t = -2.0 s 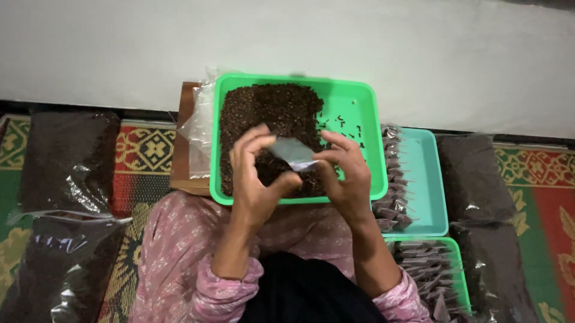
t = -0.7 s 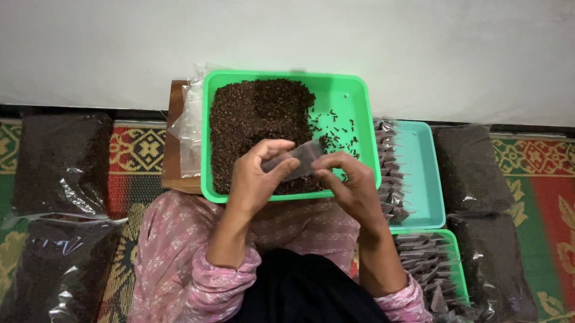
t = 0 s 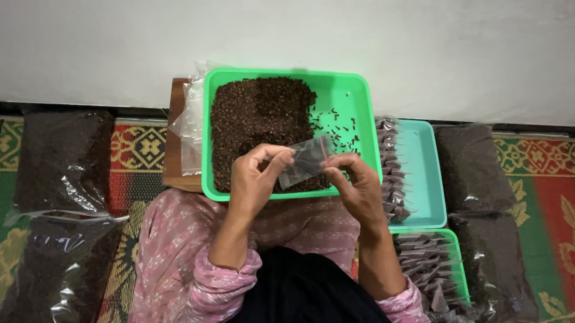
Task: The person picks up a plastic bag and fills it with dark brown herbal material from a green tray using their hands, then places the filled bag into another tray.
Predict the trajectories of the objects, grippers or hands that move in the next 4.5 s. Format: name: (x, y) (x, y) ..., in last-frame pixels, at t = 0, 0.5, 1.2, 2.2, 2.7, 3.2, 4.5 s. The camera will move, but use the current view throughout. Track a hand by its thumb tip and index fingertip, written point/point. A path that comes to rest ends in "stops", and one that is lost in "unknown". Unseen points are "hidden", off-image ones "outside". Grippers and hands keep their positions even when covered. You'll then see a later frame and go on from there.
small clear zip bag: (305, 161) (309, 171) (304, 165) (253, 150) (271, 122) (262, 121) (286, 118)
left hand: (290, 155)/(293, 156) (292, 155)/(296, 167) (306, 169)/(302, 146) (281, 151)/(256, 147) (297, 122)/(270, 116) (288, 123)/(261, 118) (305, 125)/(280, 117)
right hand: (324, 172)/(326, 167) (323, 170)/(318, 173) (298, 179)/(304, 168) (346, 137)/(337, 125) (324, 170)/(315, 142) (314, 156)/(313, 130) (320, 100)/(307, 88)

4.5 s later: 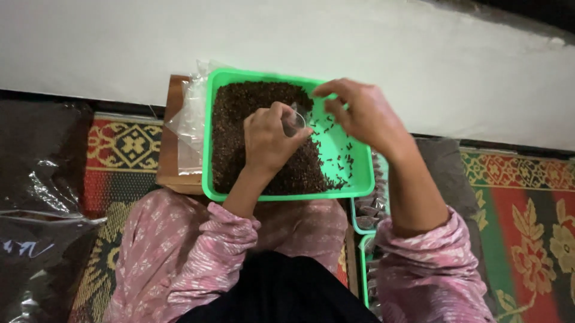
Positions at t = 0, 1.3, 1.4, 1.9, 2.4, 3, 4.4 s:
right hand: (330, 104)/(318, 92) (353, 141)/(349, 138) (353, 153)/(349, 150) (343, 166)/(338, 155) (329, 157)/(317, 144) (322, 147)/(311, 129) (331, 128)/(321, 120)

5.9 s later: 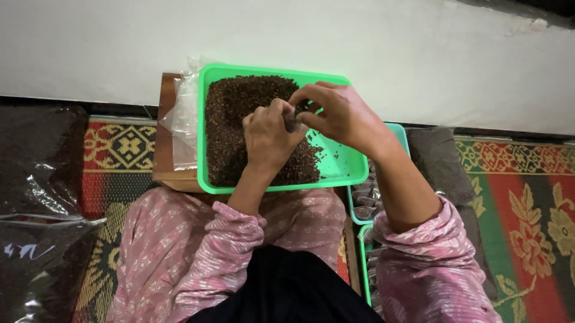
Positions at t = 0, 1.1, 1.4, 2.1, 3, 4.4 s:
small clear zip bag: (293, 118) (282, 115) (284, 117) (288, 121) (281, 116) (287, 120)
right hand: (301, 119)/(292, 103) (302, 145)/(303, 128) (299, 145)/(299, 131) (300, 124)/(292, 107) (310, 131)/(295, 118) (321, 109)/(312, 100)

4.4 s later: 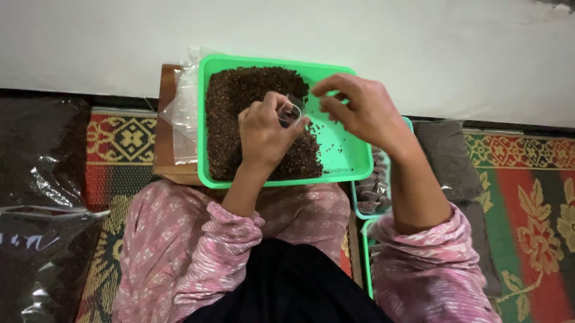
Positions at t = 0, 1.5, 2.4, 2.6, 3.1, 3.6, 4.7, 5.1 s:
small clear zip bag: (289, 113) (295, 108) (293, 110) (293, 110) (297, 113) (301, 107) (319, 109) (329, 115)
left hand: (306, 117)/(286, 110) (311, 110)/(291, 106) (312, 116)/(291, 106) (313, 116)/(291, 106) (308, 113)/(293, 107) (311, 107)/(298, 103) (328, 134)/(328, 116) (333, 114)/(334, 100)
right hand: (325, 102)/(314, 93) (319, 112)/(316, 92) (310, 119)/(309, 113) (300, 123)/(299, 119) (320, 124)/(318, 108) (311, 108)/(308, 90) (345, 121)/(345, 99) (342, 116)/(343, 112)

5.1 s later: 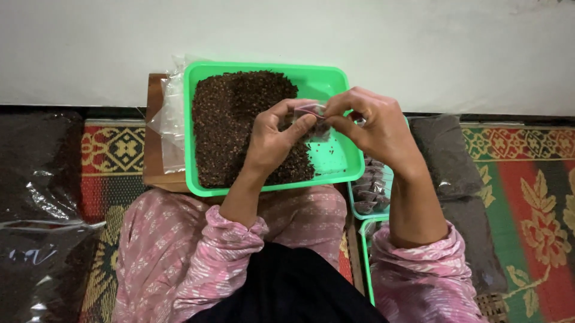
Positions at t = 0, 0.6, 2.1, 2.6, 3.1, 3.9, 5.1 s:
small clear zip bag: (312, 120) (351, 125) (378, 120) hidden hidden hidden hidden
left hand: (316, 119)/(317, 104) (336, 137)/(331, 117) (325, 170)/(332, 158) (324, 169)/(330, 158) (212, 155)/(233, 154) (170, 149)/(167, 142) (179, 141)/(178, 144)
right hand: (325, 120)/(326, 116) (367, 117)/(367, 114) (381, 118)/(389, 111) (380, 120)/(377, 113) (318, 147)/(310, 141) (311, 155)/(305, 149) (310, 157)/(303, 152)

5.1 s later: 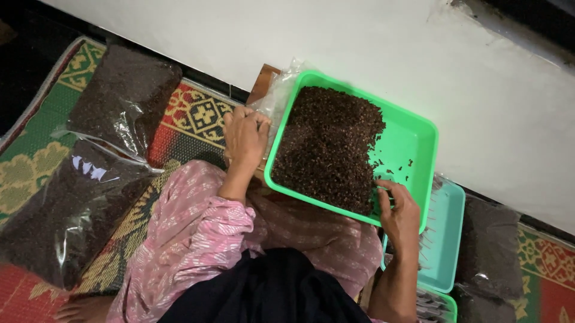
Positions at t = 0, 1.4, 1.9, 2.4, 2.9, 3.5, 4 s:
small clear zip bag: (261, 115) (336, 152) (358, 182) (373, 180) (368, 187) (378, 183) (374, 176)
left hand: (268, 124)/(266, 126) (337, 163)/(323, 165) (363, 194)/(363, 170) (375, 188)/(367, 182) (372, 194)/(357, 191) (352, 188)/(349, 185) (345, 173)/(341, 172)
right hand: (381, 191)/(377, 184) (382, 183)/(383, 170) (374, 186)/(373, 186) (389, 187)/(392, 174) (384, 191)/(380, 186) (394, 189)/(402, 189) (391, 187)/(394, 185)

